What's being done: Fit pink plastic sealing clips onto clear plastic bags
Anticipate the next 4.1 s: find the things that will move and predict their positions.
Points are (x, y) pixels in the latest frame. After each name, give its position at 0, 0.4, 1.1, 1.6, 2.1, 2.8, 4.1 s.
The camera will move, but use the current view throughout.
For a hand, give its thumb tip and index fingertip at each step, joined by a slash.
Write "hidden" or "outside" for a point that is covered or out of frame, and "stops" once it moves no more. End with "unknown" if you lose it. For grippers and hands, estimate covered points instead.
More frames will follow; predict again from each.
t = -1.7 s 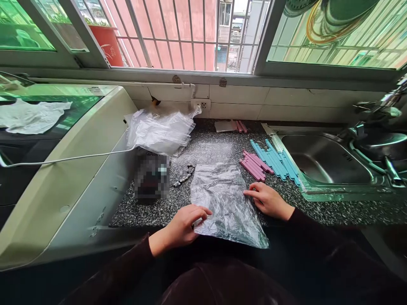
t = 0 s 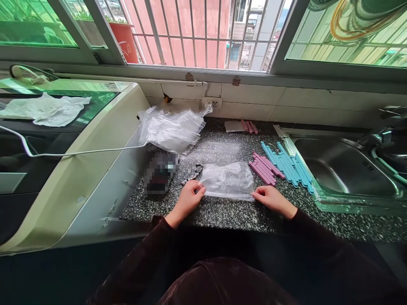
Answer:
clear plastic bag: (227, 180) (229, 181) (225, 183) (226, 185) (229, 202) (225, 201) (222, 184)
left hand: (205, 187)/(201, 194) (211, 193)/(216, 188) (229, 205)/(230, 197) (223, 198)/(220, 200) (207, 202)/(214, 200) (204, 192)/(207, 193) (205, 196)/(206, 189)
right hand: (251, 193)/(258, 201) (255, 191)/(258, 197) (228, 167)/(229, 168) (240, 170)/(240, 171) (250, 201)/(251, 203) (243, 197)/(236, 190) (244, 192)/(242, 189)

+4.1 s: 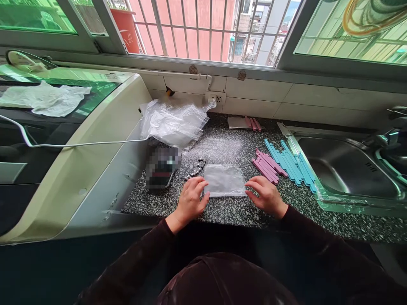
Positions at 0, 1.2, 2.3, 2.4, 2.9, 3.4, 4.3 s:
clear plastic bag: (225, 180) (225, 184) (232, 186) (232, 184) (231, 173) (224, 172) (223, 172)
left hand: (208, 192)/(209, 185) (211, 181)/(213, 183) (227, 170)/(226, 171) (228, 167)/(226, 162) (226, 164)/(224, 169) (222, 163)/(221, 168) (219, 162)/(219, 164)
right hand: (247, 189)/(245, 186) (243, 191)/(241, 192) (238, 171)/(238, 169) (237, 164)/(238, 168) (242, 154)/(242, 159) (243, 156)/(243, 156) (258, 174)/(262, 176)

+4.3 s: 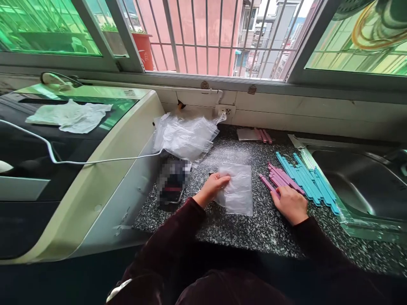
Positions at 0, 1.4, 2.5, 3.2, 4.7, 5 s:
clear plastic bag: (236, 189) (234, 194) stops
pink sealing clip: (268, 185) (238, 179) stops
left hand: (232, 178)/(231, 180) (230, 172)/(232, 180) (225, 170)/(232, 180) stops
right hand: (272, 190)/(276, 192) (244, 182)/(244, 180) (242, 183)/(240, 181) stops

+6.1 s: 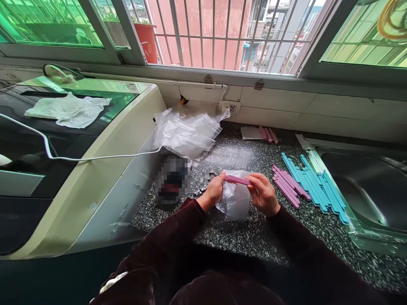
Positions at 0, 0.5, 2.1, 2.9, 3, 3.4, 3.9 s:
clear plastic bag: (234, 197) (235, 197) (233, 192) (232, 191) stops
pink sealing clip: (238, 180) (240, 180) (255, 180) stops
left hand: (227, 170)/(233, 181) (226, 170)/(232, 181) (221, 167)/(224, 176) (219, 165)/(227, 175) (219, 164)/(226, 175) (218, 164)/(223, 174) (219, 164)/(223, 174)
right hand: (249, 186)/(243, 179) (253, 186)/(247, 178) (262, 183)/(260, 176) stops

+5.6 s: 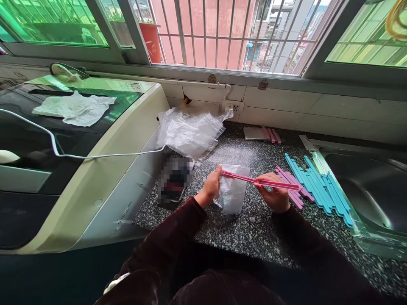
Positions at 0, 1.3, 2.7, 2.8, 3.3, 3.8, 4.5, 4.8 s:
clear plastic bag: (232, 190) (240, 194) (237, 192) (236, 191) (236, 192) (238, 197) (238, 202) (237, 204)
pink sealing clip: (258, 181) (264, 183) (260, 182) (259, 181) (258, 182) (254, 185) (245, 184) (242, 183)
left hand: (223, 163)/(229, 174) (239, 184)/(240, 189) (233, 173)/(231, 176) (232, 172)/(231, 175) (233, 174)/(232, 177) (236, 177)/(232, 182) (239, 180)/(235, 187) (241, 182)/(234, 190)
right hand: (255, 183)/(256, 181) (258, 183)/(258, 181) (258, 185)/(259, 178) (264, 184)/(266, 176) (268, 185)/(270, 181) (263, 188)/(266, 186) (255, 190)/(255, 186) (251, 191)/(248, 186)

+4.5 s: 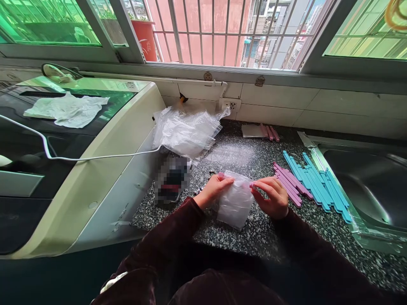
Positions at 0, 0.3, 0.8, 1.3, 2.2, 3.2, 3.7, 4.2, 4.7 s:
clear plastic bag: (235, 201) (234, 203) (235, 206) (236, 206) (231, 209) (229, 201) (232, 201) (234, 200) (243, 187)
pink sealing clip: (242, 183) (239, 182) (238, 181) (239, 180) (235, 183) (236, 182) (237, 181) (237, 179) (247, 169)
left hand: (236, 179)/(232, 186) (238, 180)/(231, 189) (239, 183)/(233, 190) (239, 184)/(233, 191) (240, 180)/(233, 190) (233, 175)/(225, 182) (232, 175)/(227, 183) (233, 176)/(226, 182) (239, 186)/(235, 195)
right hand: (252, 188)/(251, 184) (248, 190)/(245, 184) (245, 189)/(241, 184) (246, 187)/(242, 183) (240, 189)/(237, 186) (242, 186)/(246, 191) (243, 184)/(244, 189) (245, 183)/(247, 186) (258, 174)/(257, 179)

